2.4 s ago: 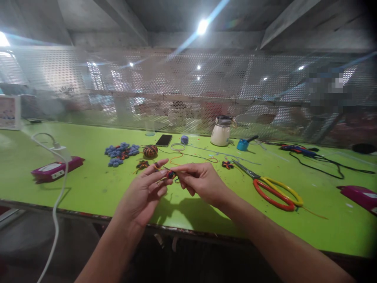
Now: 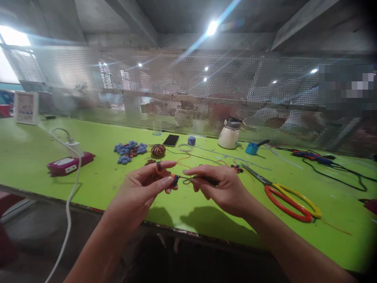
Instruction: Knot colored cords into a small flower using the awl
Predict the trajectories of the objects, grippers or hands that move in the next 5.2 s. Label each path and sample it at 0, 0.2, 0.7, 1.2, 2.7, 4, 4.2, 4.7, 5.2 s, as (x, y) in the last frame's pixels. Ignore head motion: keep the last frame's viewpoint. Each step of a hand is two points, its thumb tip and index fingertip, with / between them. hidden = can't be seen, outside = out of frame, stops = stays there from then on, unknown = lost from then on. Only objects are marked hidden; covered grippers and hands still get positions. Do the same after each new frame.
green-handled awl: (203, 179) (205, 179) (209, 182) (207, 190) (193, 178) (193, 184) (201, 189) (208, 179) (194, 169)
small multicolored cord knot: (174, 180) (173, 181) (172, 183) (175, 191) (175, 180) (182, 189) (182, 185) (165, 179) (179, 185)
long multicolored cord: (183, 163) (182, 163) (183, 163) (196, 176) (184, 163) (184, 164) (189, 163) (184, 163) (186, 172)
left hand: (175, 179)/(174, 164) (174, 180)/(173, 165) (168, 183)/(164, 181) (175, 193)/(168, 186) (175, 179)/(166, 147) (183, 186)/(179, 153) (184, 185)/(182, 155) (163, 184)/(163, 156) (181, 183)/(178, 161)
right hand: (193, 181)/(184, 174) (194, 183)/(184, 175) (200, 184)/(190, 184) (203, 193)/(193, 193) (192, 182)/(191, 180) (191, 184)/(192, 187) (190, 178)/(191, 183) (197, 182)/(195, 184) (194, 173)/(195, 175)

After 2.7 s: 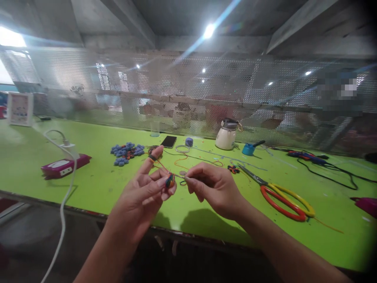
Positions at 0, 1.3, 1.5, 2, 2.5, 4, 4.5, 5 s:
green-handled awl: (188, 178) (188, 185) (196, 190) (203, 179) (189, 170) hidden (217, 180) hidden
small multicolored cord knot: (170, 181) (177, 190) (177, 186) (160, 180) (175, 186) (147, 189) (166, 171) (192, 163)
long multicolored cord: (180, 164) (180, 165) (184, 164) (179, 164) (182, 173) (191, 178) (181, 184) (193, 188)
left hand: (170, 180)/(161, 149) (178, 187)/(174, 155) (180, 186)/(177, 156) (158, 185)/(158, 158) (177, 184)/(174, 162) (146, 190)/(152, 156) (169, 167)/(172, 157) (192, 160)/(194, 150)
right hand: (187, 182)/(186, 181) (186, 185)/(188, 188) (185, 179)/(187, 184) (192, 183)/(190, 185) (189, 174)/(191, 176) (253, 147)/(252, 149) (201, 163)/(198, 161) (196, 163)/(197, 166)

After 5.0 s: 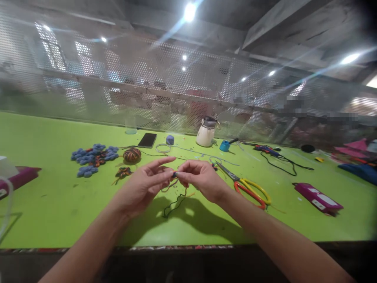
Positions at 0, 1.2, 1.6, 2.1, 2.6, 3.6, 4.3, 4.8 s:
small multicolored cord knot: (174, 175) (180, 181) (179, 184) (178, 181) (179, 183) (176, 182) (178, 181) (179, 182)
long multicolored cord: (175, 203) (185, 203) (186, 203) (184, 204) (183, 204) (181, 205) stops
left hand: (174, 173)/(175, 159) (179, 185)/(170, 181) (179, 188)/(165, 189) (176, 184)/(170, 176) (180, 187)/(172, 182) (175, 185)/(168, 182) (176, 183)/(173, 180) (179, 186)/(180, 187)
right hand: (178, 176)/(180, 177) (184, 181)/(183, 183) (183, 180)/(184, 185) (182, 179)/(180, 183) (183, 181)/(183, 185) (181, 182)/(179, 185) (182, 179)/(180, 182) (182, 180)/(179, 181)

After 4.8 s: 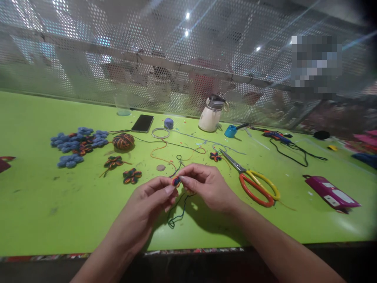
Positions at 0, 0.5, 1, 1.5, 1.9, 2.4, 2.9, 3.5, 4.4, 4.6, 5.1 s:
small multicolored cord knot: (176, 182) (180, 185) (188, 196) (193, 210) (180, 187) (177, 183) (166, 155) (164, 163) (169, 159) (168, 157) (164, 154)
red and yellow scissors: (252, 182) (252, 182) (252, 182) (252, 182) (252, 182) (252, 182) (252, 182) (251, 180) (237, 279) (221, 263) (226, 282)
long multicolored cord: (178, 214) (177, 214) (178, 213) (174, 173) (175, 214) (179, 212) (185, 157) (172, 173) (169, 183) (173, 180) (169, 183)
left hand: (176, 187)/(178, 186) (180, 189)/(180, 188) (183, 196)/(189, 197) (185, 210)/(192, 211) (170, 192)/(181, 188) (185, 187)/(180, 188) (172, 154)/(165, 153) (170, 158)/(168, 158) (164, 155)/(165, 153) (164, 154)/(166, 151) (157, 149)/(161, 148)
right hand: (179, 180)/(176, 179) (179, 182)/(175, 180) (187, 180)/(179, 176) (183, 186)/(180, 185) (189, 176)/(181, 172) (175, 189)/(172, 177) (224, 158)/(214, 155) (252, 185)/(243, 162) (213, 204)/(202, 230) (204, 193)/(190, 223) (202, 204)/(184, 224)

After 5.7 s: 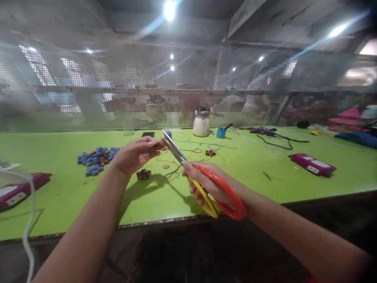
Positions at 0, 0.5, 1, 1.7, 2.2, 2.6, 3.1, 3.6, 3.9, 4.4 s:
small multicolored cord knot: (159, 145) (159, 149) (154, 149) (153, 147) (164, 156) (165, 159) (165, 160) (167, 160) stops
red and yellow scissors: (200, 179) (196, 185) (206, 182) (220, 157) (243, 166) (250, 167) stops
short orange cord offcut: hidden hidden hidden hidden hidden hidden outside (319, 242) (278, 246) hidden
left hand: (155, 146)/(155, 145) (156, 148)/(155, 147) (155, 148)/(154, 149) (154, 145)/(154, 144) (164, 149)/(163, 149) (168, 151)/(165, 153) (170, 152)/(167, 154) (172, 154)/(169, 157) stops
right hand: (183, 165)/(185, 182) (183, 166)/(183, 181) (195, 161)/(189, 175) (204, 155)/(209, 156) (240, 162)/(242, 161) (199, 164)/(200, 167) outside (280, 238)/(273, 228) (273, 211)/(288, 231) unknown

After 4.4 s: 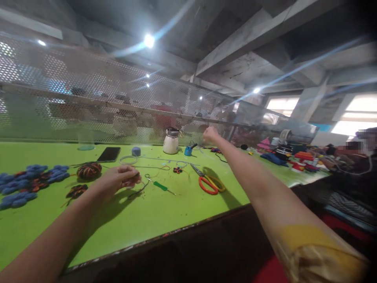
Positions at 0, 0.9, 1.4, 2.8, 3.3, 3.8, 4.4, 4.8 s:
small multicolored cord knot: (135, 178) (157, 173) (156, 175) (152, 181) (149, 177) hidden hidden hidden
multicolored cord flower: (177, 170) (177, 170) (177, 170) (177, 170) (177, 170) (177, 169) (178, 167) (153, 180)
long multicolored cord: (141, 188) hidden hidden hidden hidden hidden (150, 186) (135, 185)
left hand: (141, 172)/(138, 175) (155, 177)/(155, 173) (155, 177)/(153, 180) (146, 182)/(149, 176) (156, 183)/(156, 177) unknown

